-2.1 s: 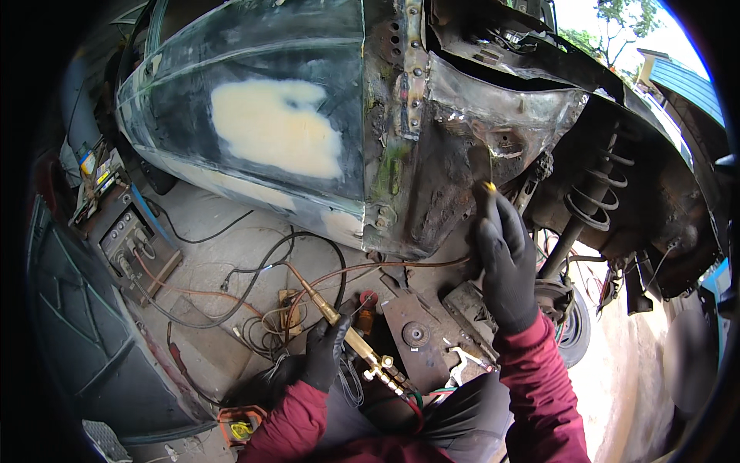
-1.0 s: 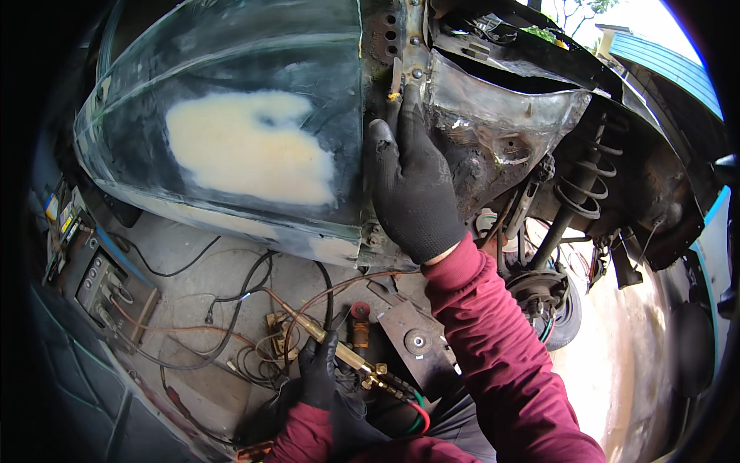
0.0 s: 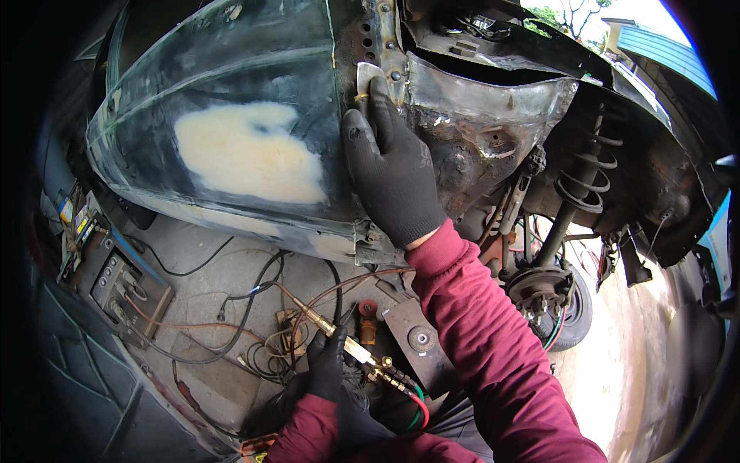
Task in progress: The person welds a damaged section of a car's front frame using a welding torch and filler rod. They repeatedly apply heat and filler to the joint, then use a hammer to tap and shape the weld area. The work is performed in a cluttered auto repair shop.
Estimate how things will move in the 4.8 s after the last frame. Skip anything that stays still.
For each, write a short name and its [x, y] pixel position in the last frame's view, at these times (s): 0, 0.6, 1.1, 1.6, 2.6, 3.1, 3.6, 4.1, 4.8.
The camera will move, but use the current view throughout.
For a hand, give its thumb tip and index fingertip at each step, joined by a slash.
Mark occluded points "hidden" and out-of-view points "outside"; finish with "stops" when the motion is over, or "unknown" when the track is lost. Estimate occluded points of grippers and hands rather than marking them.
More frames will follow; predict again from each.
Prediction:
brass welding torch: [343, 340] [347, 343] [347, 345] [342, 345] [334, 359] [343, 361] [351, 356] [362, 348] [353, 350]
putty scraper with dark handle: [363, 94] [414, 89] [391, 81] [436, 197] outside hidden hidden hidden hidden
large hammer with wooden handle: hidden hidden hidden hidden hidden hidden [594, 320] [450, 113] [435, 85]
left hand: [340, 330]/[343, 337] [342, 330]/[344, 336] [340, 330]/[343, 334] [332, 330]/[336, 336] [325, 344]/[332, 338] [332, 346]/[339, 347] [340, 344]/[347, 345] [353, 335]/[360, 342] [343, 336]/[349, 340]
right hand: [355, 121]/[379, 94] [409, 120]/[421, 98] [385, 119]/[396, 97] [430, 236]/[459, 185] outside [487, 454]/[494, 456] [573, 357]/[575, 338] [459, 195]/[472, 147] [445, 177]/[455, 114]

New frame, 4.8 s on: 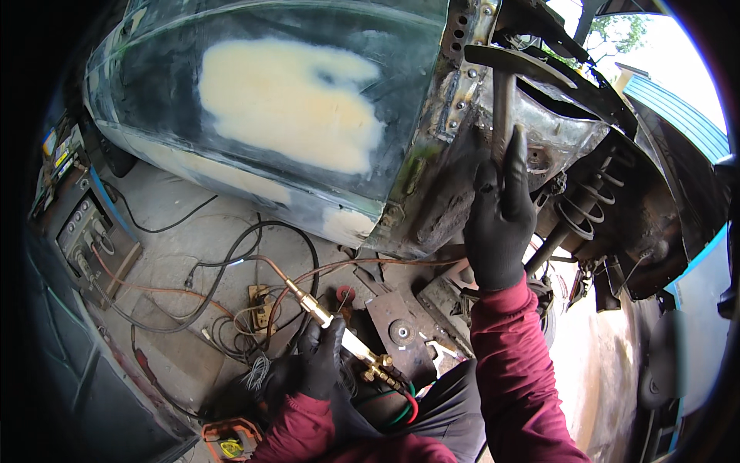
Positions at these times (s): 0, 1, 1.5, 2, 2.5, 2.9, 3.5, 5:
brass welding torch: [345, 337] [336, 332] [338, 331] [339, 332] [341, 333] [334, 331] [340, 339] [277, 347]
large hammer with wooden handle: [505, 95] [509, 134] [510, 126] [507, 114] [501, 112] [503, 285] hidden hidden
left hand: [336, 321]/[341, 326] [324, 316]/[332, 319] [325, 314]/[332, 322] [324, 314]/[331, 322] [330, 318]/[337, 326] [326, 319]/[330, 324] [330, 326]/[336, 331] [282, 347]/[257, 314]
right hand: [489, 179]/[517, 126] [503, 206]/[523, 171] [485, 174]/[483, 161] [482, 158]/[484, 153] [480, 157]/[484, 149] [491, 308]/[496, 301] [445, 446]/[451, 446] [446, 443]/[448, 443]

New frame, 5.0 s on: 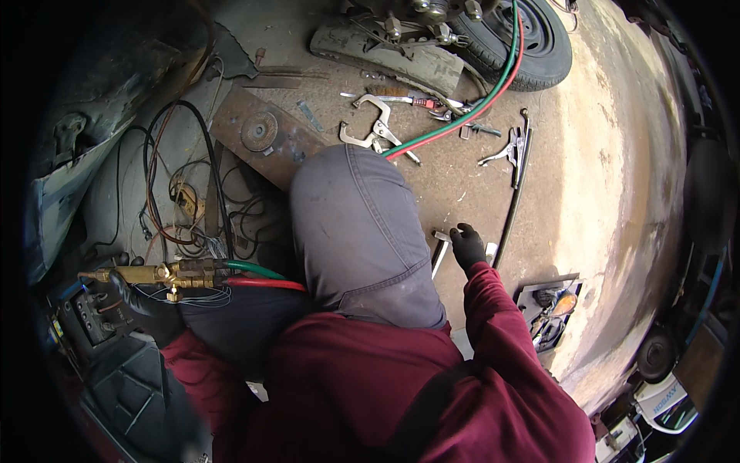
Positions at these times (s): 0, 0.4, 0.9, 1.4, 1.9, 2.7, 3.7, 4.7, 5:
brass welding torch: [145, 274] [123, 276] [116, 276] [112, 275] [136, 278] [150, 255] [105, 310] hidden hidden
putty scraper with dark handle: [490, 252] [490, 252] [497, 260] [489, 263] [467, 256] hidden hidden hidden hidden
left hand: [139, 277]/[116, 270] [134, 276]/[102, 269] [101, 281]/[90, 264] [95, 284]/[100, 260] [114, 289]/[109, 264] [128, 258]/[141, 236] [97, 322]/[105, 281] unknown
right hand: [452, 230]/[459, 225] [486, 226]/[487, 226] [486, 248]/[486, 251] [490, 254]/[493, 263] [484, 250]/[487, 252] [230, 35]/outside [511, 131]/[502, 100] unknown

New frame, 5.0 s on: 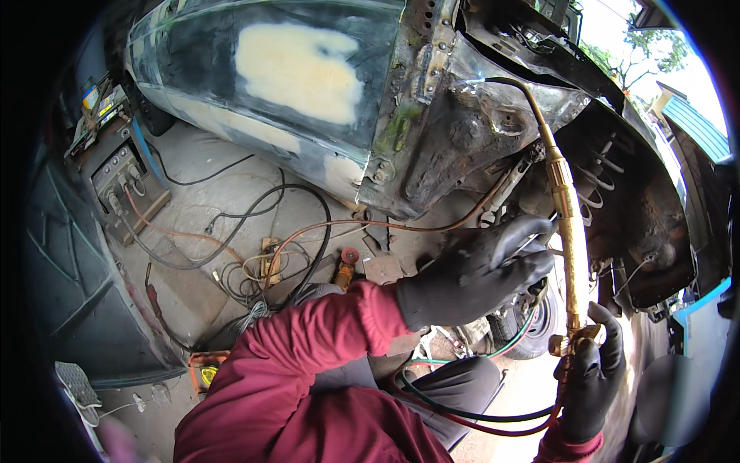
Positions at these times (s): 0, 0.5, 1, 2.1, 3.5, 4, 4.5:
brass welding torch: [572, 243] [595, 243] [594, 227] [571, 131] [565, 123] stops
thin filler rod: [530, 241] [432, 159] [410, 128] [411, 77] stops
left hand: [546, 254]/[547, 228] [405, 208]/[408, 178] [378, 185]/[391, 169] [390, 136]/[395, 110] [394, 127]/[400, 105] stops
right hand: [585, 337]/[591, 310] [621, 337]/[619, 317] [617, 321]/[619, 300] [613, 213]/[615, 195] [612, 207]/[615, 188] stops

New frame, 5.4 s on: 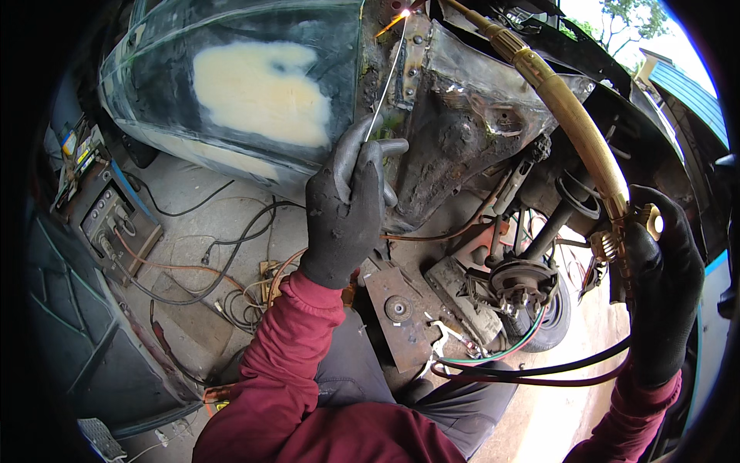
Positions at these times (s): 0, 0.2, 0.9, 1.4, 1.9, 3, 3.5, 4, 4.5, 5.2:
brass welding torch: [576, 124] [576, 122] [575, 121] [575, 122] [575, 123] [574, 125] [576, 127] [576, 127] [576, 127] [503, 271]
thin filler rod: [388, 81] [389, 78] [388, 77] [388, 79] [388, 78] [388, 79] [387, 79] [388, 79] [388, 79] [450, 254]
left hand: [370, 144]/[374, 118] [372, 141]/[376, 116] [371, 141]/[375, 114] [371, 140]/[376, 115] [370, 138]/[375, 114] [371, 145]/[372, 116] [370, 144]/[372, 115] [370, 142]/[373, 115] [371, 144]/[373, 116] [431, 325]/[425, 269]
right hand: [630, 225]/[637, 197] [630, 224]/[635, 197] [630, 224]/[635, 196] [631, 224]/[635, 197] [630, 224]/[635, 195] [629, 227]/[635, 196] [629, 229]/[636, 200] [628, 230]/[634, 201] [626, 228]/[634, 198] [547, 370]/[538, 345]

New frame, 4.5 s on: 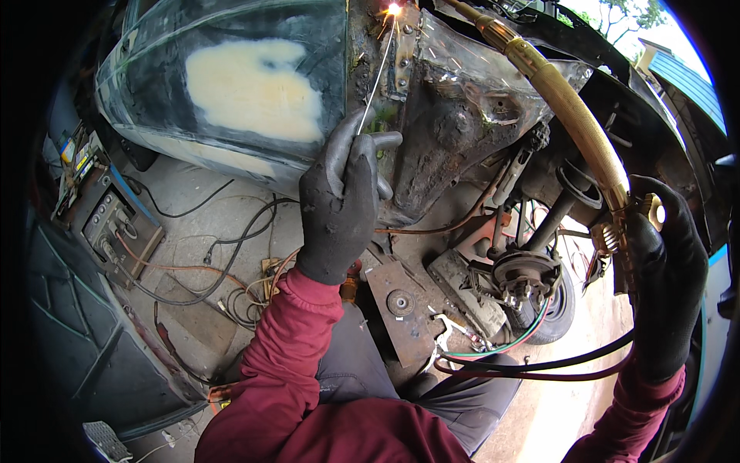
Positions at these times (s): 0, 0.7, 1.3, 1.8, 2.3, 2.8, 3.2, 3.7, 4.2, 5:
brass welding torch: [573, 116] [504, 266] [341, 356] [348, 358] [322, 336] [318, 335] [312, 325] stops
thin filler rod: [378, 74] [448, 250] [382, 273] [378, 293] [359, 287] [349, 282] [341, 276] stops
small hammer with shiny metal handle: hidden hidden [456, 432] [456, 432] [473, 430] [467, 166] [400, 50] [387, 42] [371, 40] [362, 54]
left hand: [363, 141]/[365, 113] [430, 323]/[424, 266] [360, 379]/[327, 330] [355, 373]/[331, 331] [332, 347]/[335, 324] [322, 337]/[343, 333] [319, 332]/[330, 316] [318, 324]/[331, 317] [322, 324]/[337, 324] [320, 323]/[330, 320]
right hand: [629, 220]/[637, 188] [551, 368]/[541, 342] [542, 375]/[538, 366] [407, 441]/[416, 447] [504, 408]/[500, 414] [479, 221]/[490, 186] [422, 123]/[433, 78] [417, 117]/[429, 72] [411, 114]/[421, 71] [409, 134]/[420, 82]

